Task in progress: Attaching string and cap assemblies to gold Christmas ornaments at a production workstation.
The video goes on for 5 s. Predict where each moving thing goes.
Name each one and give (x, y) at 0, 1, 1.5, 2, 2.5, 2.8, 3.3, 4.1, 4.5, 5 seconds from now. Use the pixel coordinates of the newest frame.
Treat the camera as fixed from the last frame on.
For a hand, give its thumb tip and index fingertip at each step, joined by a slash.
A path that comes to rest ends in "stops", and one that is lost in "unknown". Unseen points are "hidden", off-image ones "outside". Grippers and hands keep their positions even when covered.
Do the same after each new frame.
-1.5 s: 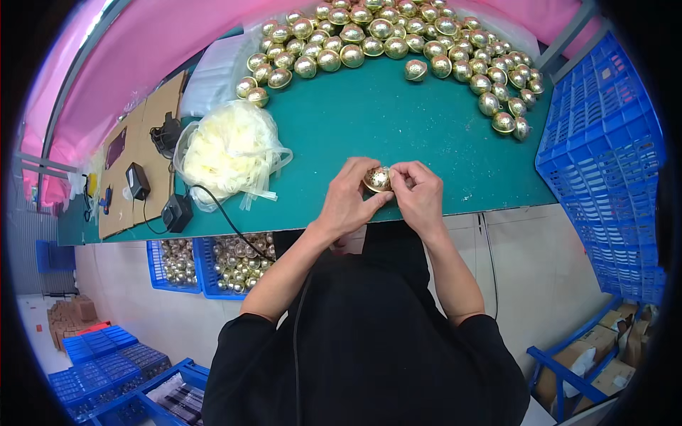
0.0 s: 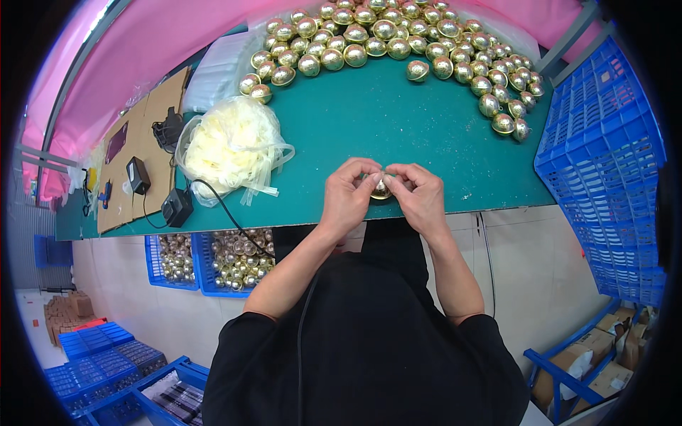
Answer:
sheer cream ribbon: (384, 175) (370, 176) (378, 185) (383, 181) (376, 180) (367, 173) (366, 174) (369, 173) (371, 174) (383, 175)
left hand: (387, 174)/(388, 174) (375, 162)/(379, 164) (375, 182)/(383, 153) (380, 173)/(384, 157) (378, 174)/(382, 156) (377, 171)/(379, 154) (376, 169)/(375, 153) (377, 169)/(370, 144) (381, 171)/(369, 134) (386, 176)/(378, 130)
right hand: (398, 177)/(398, 170) (381, 177)/(377, 181) (388, 175)/(385, 186) (386, 178)/(382, 187) (385, 177)/(383, 187) (384, 177)/(381, 188) (387, 181)/(384, 189) (389, 184)/(387, 191) (406, 171)/(404, 162) (400, 167)/(399, 167)

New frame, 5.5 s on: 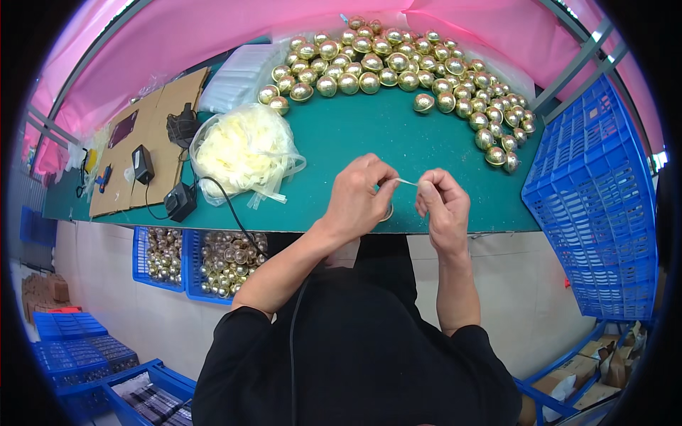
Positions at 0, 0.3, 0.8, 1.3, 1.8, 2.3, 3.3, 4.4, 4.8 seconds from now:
gold ball ornament: (384, 210) (404, 170) (457, 200) (379, 226) (369, 209) (373, 211) (373, 206) (362, 231) (269, 240)
sheer cream ribbon: (406, 182) (416, 195) (407, 192) (385, 200) (374, 190) (378, 194) (377, 189) (373, 187) (243, 211)
left hand: (401, 183)/(402, 180) (418, 192)/(426, 188) (400, 192)/(401, 188) (390, 195)/(393, 195) (383, 189)/(384, 191) (384, 193)/(386, 195) (381, 188)/(387, 187) (377, 202)/(377, 204) (254, 222)/(256, 220)
right hand: (429, 182)/(424, 184) (422, 195)/(411, 191) (416, 192)/(418, 182) (400, 193)/(400, 191) (397, 194)/(396, 189) (389, 193)/(387, 195) (390, 187)/(389, 186) (402, 176)/(398, 175) (351, 192)/(348, 190)

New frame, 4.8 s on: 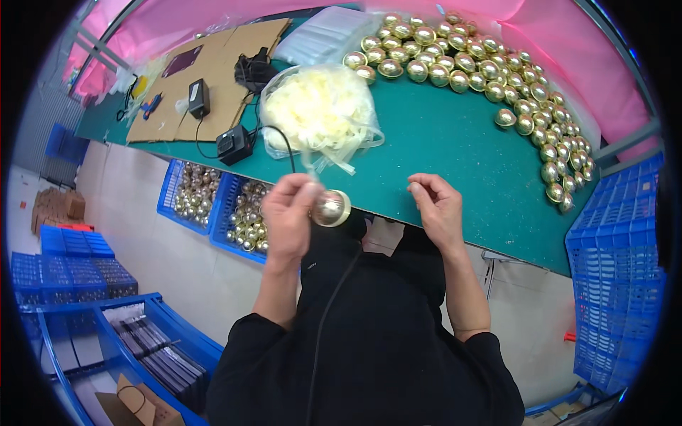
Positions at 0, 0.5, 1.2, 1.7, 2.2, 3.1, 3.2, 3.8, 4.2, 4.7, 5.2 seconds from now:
gold ball ornament: (330, 208) (257, 207) hidden hidden hidden hidden hidden hidden hidden hidden hidden
gold ball ornament: (505, 118) (505, 118) (505, 118) (505, 118) (505, 118) (505, 118) (505, 118) (505, 118) (505, 113) (442, 157) (426, 176)
sheer cream ribbon: hidden hidden (347, 155) (355, 150) (379, 167) (414, 184) (413, 182) (462, 175) (468, 181) (463, 172) (440, 174)
left hand: (319, 184)/(322, 183) (248, 190)/(249, 189) (297, 187)/(298, 184) (303, 184)/(304, 179) (401, 185)/(403, 181) (419, 178)/(417, 188) (418, 176)/(417, 187) (465, 124)/(462, 114) (501, 127)/(517, 114) (450, 177)/(449, 147) (435, 194)/(435, 162)
right hand: (424, 182)/(420, 179) (377, 158)/(377, 152) (359, 157)/(362, 143) (376, 150)/(375, 146) (412, 184)/(411, 180) (428, 187)/(426, 184) (428, 186)/(428, 183) (471, 178)/(471, 179) (478, 184)/(476, 187) (473, 178)/(471, 178) (451, 179)/(450, 179)

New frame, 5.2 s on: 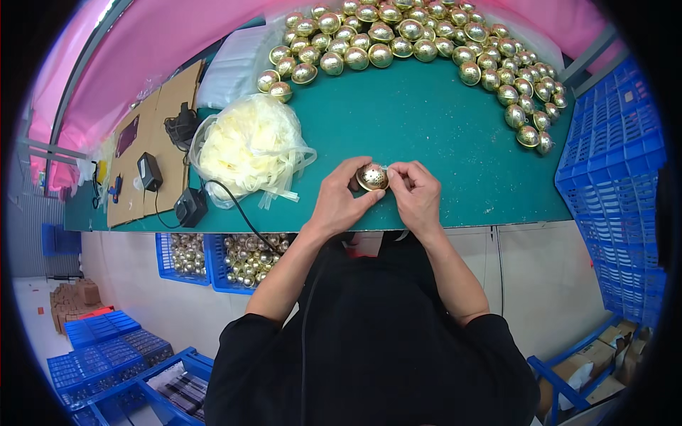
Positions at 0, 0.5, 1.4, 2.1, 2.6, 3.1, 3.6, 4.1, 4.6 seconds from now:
gold ball ornament: (372, 178) (373, 186) (357, 196) (359, 201) (355, 196) (353, 200) (352, 204) (372, 171) (464, 204)
sheer cream ribbon: (388, 169) (378, 174) (378, 214) (363, 200) (347, 180) (354, 181) (360, 179) (400, 182) (397, 207)
left hand: (389, 193)/(379, 159) (384, 182)/(383, 169) (354, 163)/(359, 163) (359, 181)/(364, 171) (352, 175)/(352, 164) (358, 179)/(354, 159) (368, 181)/(366, 159) (399, 180)/(404, 171) (393, 212)/(396, 201)
right hand: (401, 171)/(400, 171) (395, 176)/(392, 170) (392, 204)/(380, 191) (370, 187)/(369, 193) (369, 198)/(368, 202) (387, 177)/(387, 166) (375, 174)/(377, 174) (423, 187)/(411, 191) (411, 204)/(406, 197)

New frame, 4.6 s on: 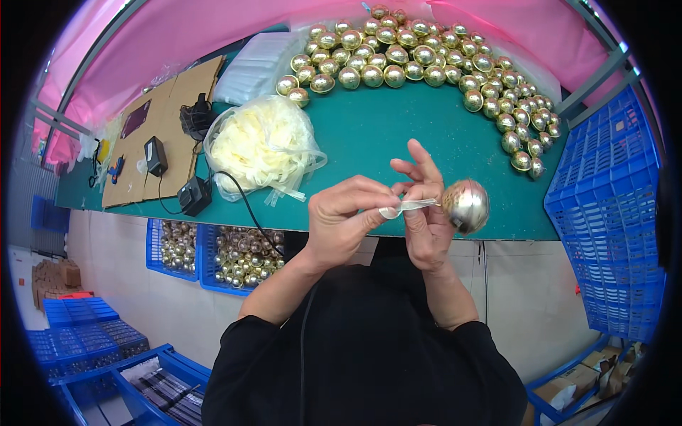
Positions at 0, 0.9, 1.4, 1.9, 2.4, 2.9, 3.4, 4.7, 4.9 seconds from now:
gold ball ornament: (465, 206) (372, 215) (373, 210) (372, 207) (375, 216) (357, 231) (260, 243) hidden hidden
sheer cream ribbon: (405, 207) (376, 194) (378, 192) (378, 188) (383, 186) (376, 191) (246, 217) hidden hidden
sheer cream ribbon: hidden hidden hidden hidden hidden hidden hidden (327, 200) (343, 205)
left hand: (400, 211)/(405, 201) (383, 195)/(383, 194) (384, 193)/(385, 196) (379, 185)/(388, 185) (385, 188)/(389, 188) (374, 203)/(375, 203) (248, 229)/(250, 224) (329, 202)/(337, 202) (348, 199)/(352, 205)
right hand: (418, 204)/(413, 198) (393, 199)/(393, 195) (389, 192)/(388, 193) (390, 188)/(386, 187) (400, 180)/(398, 181) (398, 179)/(393, 179) (342, 198)/(340, 195) (340, 207)/(344, 214) (362, 234)/(363, 239)

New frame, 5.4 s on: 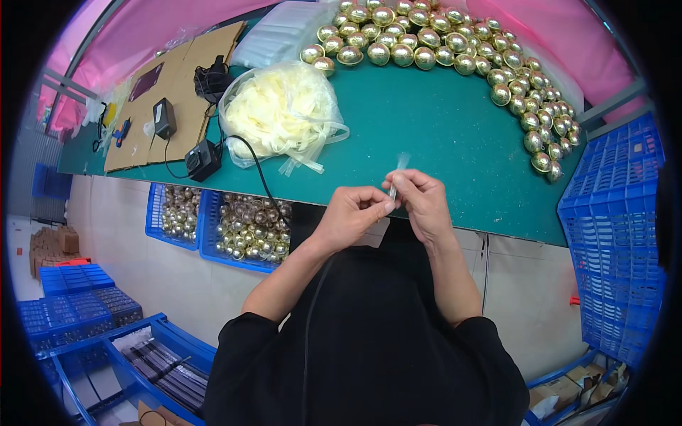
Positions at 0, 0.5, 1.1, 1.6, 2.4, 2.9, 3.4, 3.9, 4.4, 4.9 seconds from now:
gold ball ornament: (378, 53) (378, 53) (378, 53) (378, 53) (388, 92) (409, 169) (411, 172) (410, 179) stops
sheer cream ribbon: (396, 181) (388, 195) (389, 177) (414, 164) (429, 162) (422, 166) (425, 168) (415, 169) (417, 179) (416, 195)
left hand: (400, 200)/(401, 206) (393, 177)/(393, 176) (393, 171)/(392, 183) (413, 149)/(412, 155) (404, 105)/(394, 83) (421, 183)/(420, 153) (422, 187)/(421, 157) (417, 176)/(418, 164) (406, 144)/(407, 149) (408, 146)/(410, 149)
right hand: (403, 177)/(393, 178) (398, 192)/(394, 199) (406, 180)/(405, 174) (428, 171)/(429, 169) (439, 161)/(438, 162) (435, 170)/(434, 169) (438, 173)/(437, 172) (432, 174)/(431, 168) (434, 188)/(430, 180) (436, 198)/(419, 175)

